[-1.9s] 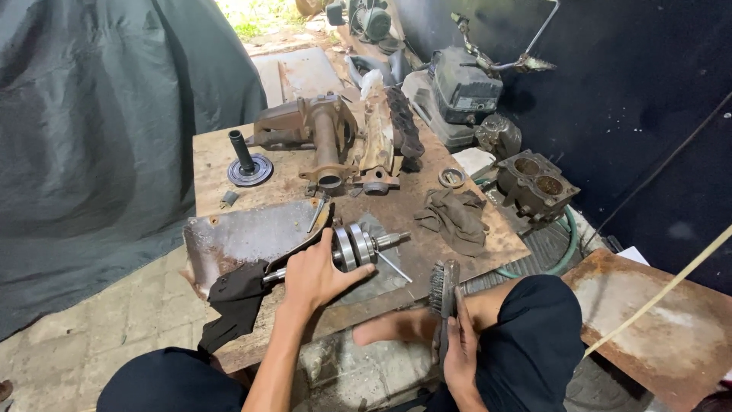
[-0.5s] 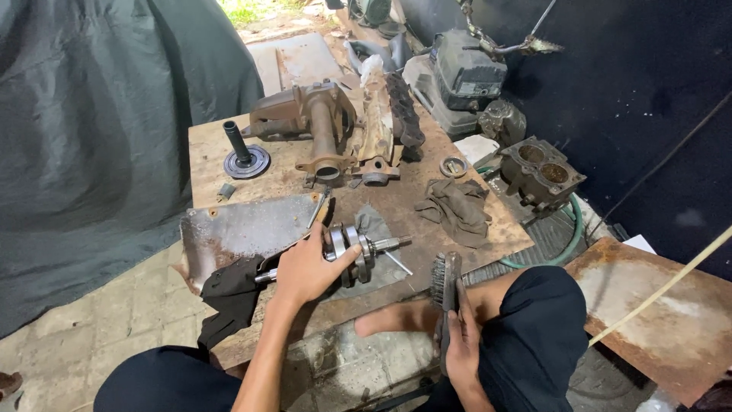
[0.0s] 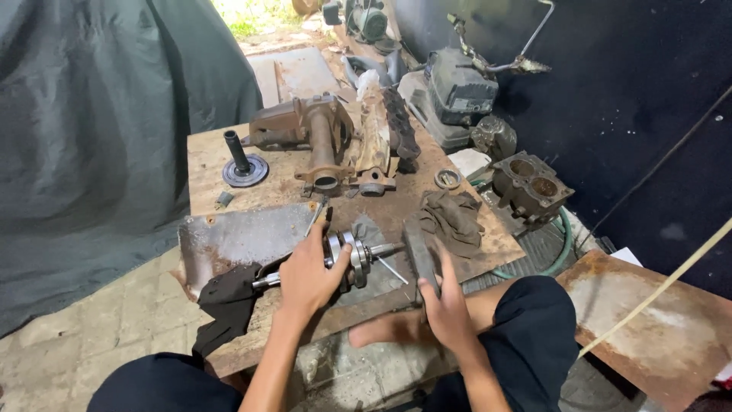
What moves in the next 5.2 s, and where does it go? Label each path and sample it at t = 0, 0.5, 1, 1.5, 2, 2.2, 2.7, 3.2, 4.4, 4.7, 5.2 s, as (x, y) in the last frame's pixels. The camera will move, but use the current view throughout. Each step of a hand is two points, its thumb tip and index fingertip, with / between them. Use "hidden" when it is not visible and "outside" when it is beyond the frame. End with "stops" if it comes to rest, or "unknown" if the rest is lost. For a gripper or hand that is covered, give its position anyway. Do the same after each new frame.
wire brush: (421, 260) (408, 244) (404, 237) (408, 244) (408, 244) (416, 285) (419, 284) (421, 274) (422, 267) (416, 264) (409, 262)
left hand: (347, 247)/(320, 222) (369, 279)/(332, 228) (371, 280)/(328, 224) (371, 282)/(326, 227) (367, 288)/(332, 235) (373, 279)/(329, 226) (375, 278)/(328, 227) (372, 286)/(334, 233) (372, 276)/(326, 223) stops
right hand: (424, 284)/(433, 242) (405, 263)/(409, 238) (404, 260)/(406, 228) (407, 265)/(410, 229) (407, 264)/(410, 241) (415, 308)/(417, 273) (418, 304)/(421, 270) (425, 294)/(425, 262) (421, 291)/(426, 255) (414, 289)/(419, 253) (408, 288)/(411, 253)

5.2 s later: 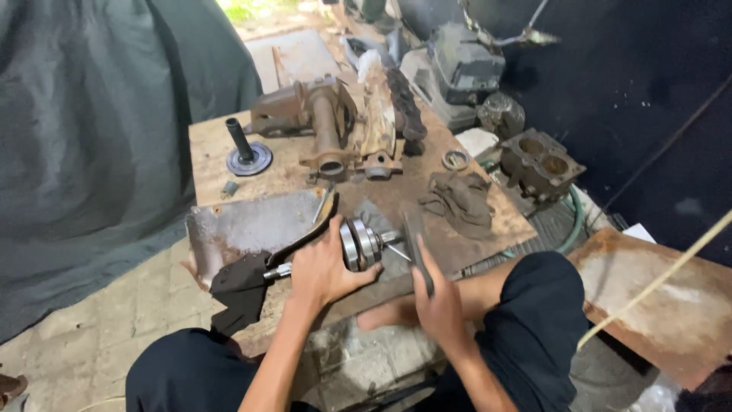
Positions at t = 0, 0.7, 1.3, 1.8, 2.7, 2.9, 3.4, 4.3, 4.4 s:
wire brush: (416, 250) (425, 271) (426, 257) (425, 261) (423, 256) (427, 243) (427, 240) (425, 252) (426, 236)
right hand: (416, 275)/(419, 240) (424, 294)/(427, 260) (424, 280)/(428, 248) (423, 286)/(429, 252) (420, 276)/(425, 249) (424, 266)/(426, 235) (422, 265)/(428, 232) (428, 271)/(427, 241) (427, 254)/(426, 230)

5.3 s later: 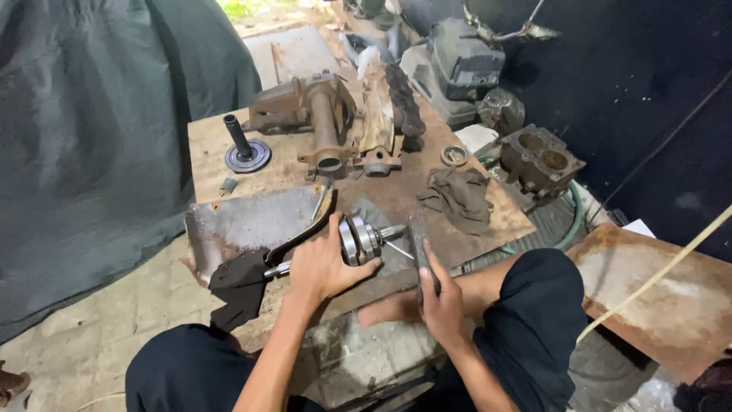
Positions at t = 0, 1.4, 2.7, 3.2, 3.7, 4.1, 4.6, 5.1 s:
wire brush: (422, 254) (420, 243) (420, 229) (423, 239) (425, 250) (423, 256) (427, 262) (427, 265)
left hand: (379, 266)/(340, 219) (381, 257)/(328, 210) (377, 263)/(338, 218) (378, 260)/(325, 209) stops
right hand: (427, 270)/(425, 245) (419, 265)/(421, 236) (419, 246)/(420, 221) (425, 261)/(428, 228) (428, 267)/(427, 235) (423, 279)/(427, 251) (429, 279)/(433, 250) (428, 282)/(431, 251)

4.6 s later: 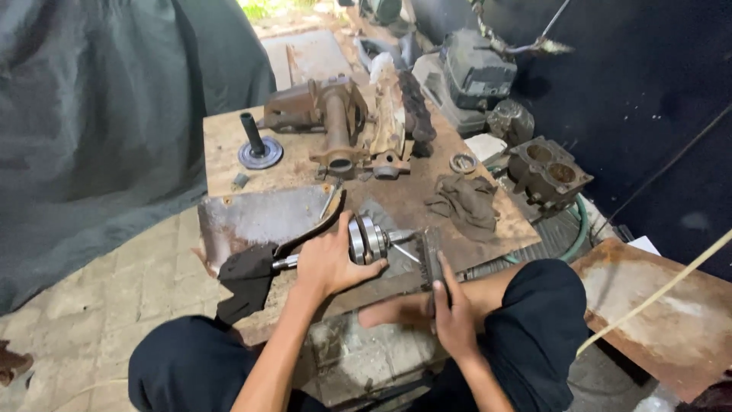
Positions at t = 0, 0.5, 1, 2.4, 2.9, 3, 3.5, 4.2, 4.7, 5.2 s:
wire brush: (435, 269) (435, 272) (437, 258) (427, 232) (424, 235) (430, 262) (432, 260) (441, 247) (442, 256) (450, 255)
left hand: (385, 263)/(341, 210) (387, 264)/(341, 213) (383, 267)/(346, 219) (383, 266)/(340, 214) (384, 265)/(340, 214) (383, 266)/(340, 213) (384, 270)/(348, 222) (382, 273)/(347, 224) (385, 266)/(339, 212) (386, 269)/(340, 214)
right hand: (437, 286)/(441, 257) (435, 289)/(439, 258) (439, 272)/(441, 247) (427, 251)/(431, 222) (425, 254)/(429, 224) (431, 281)/(434, 250) (429, 278)/(435, 249) (437, 266)/(443, 238) (441, 277)/(448, 250) (449, 279)/(457, 255)

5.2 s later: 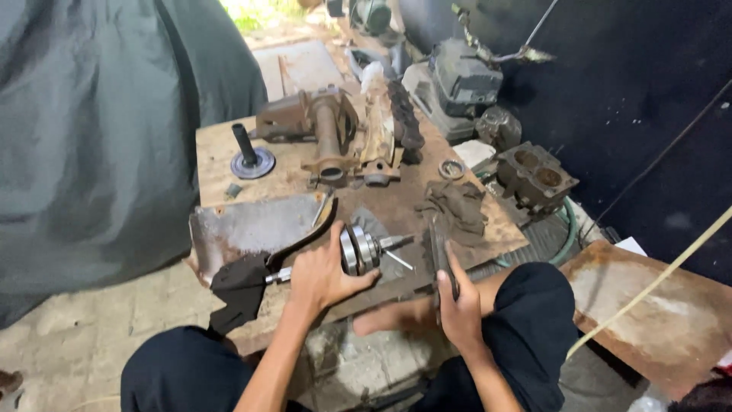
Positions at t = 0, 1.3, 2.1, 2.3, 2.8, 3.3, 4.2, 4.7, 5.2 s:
wire brush: (441, 255) (427, 239) (425, 253) (414, 239) (412, 230) (419, 231) (426, 245) (437, 250) (438, 243)
right hand: (442, 279)/(449, 256) (426, 257)/(428, 233) (426, 275)/(429, 244) (414, 259)/(417, 230) (410, 245)/(413, 220) (414, 242)/(418, 219) (427, 261)/(427, 233) (438, 269)/(439, 246) (441, 264)/(442, 239)

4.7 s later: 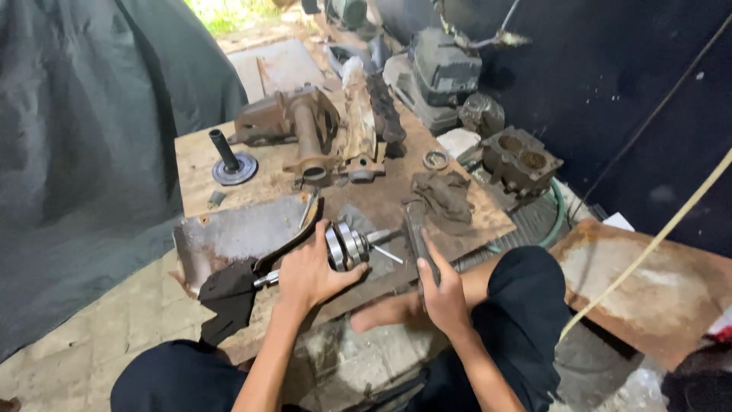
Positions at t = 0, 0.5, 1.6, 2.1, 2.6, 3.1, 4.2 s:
wire brush: (420, 245) (420, 238) (399, 232) (449, 289) (442, 290) (431, 285) (394, 243)
left hand: (366, 269)/(327, 226) (365, 270)/(326, 228) (363, 272)/(316, 229) (358, 264)/(314, 227) (356, 260)/(313, 235) (353, 250)/(315, 227) (362, 260)/(310, 218)
right hand: (422, 265)/(422, 241) (424, 259)/(425, 234) (400, 250)/(402, 218) (456, 306)/(461, 278) (448, 310)/(453, 283) (434, 302)/(439, 275) (397, 264)/(396, 233)

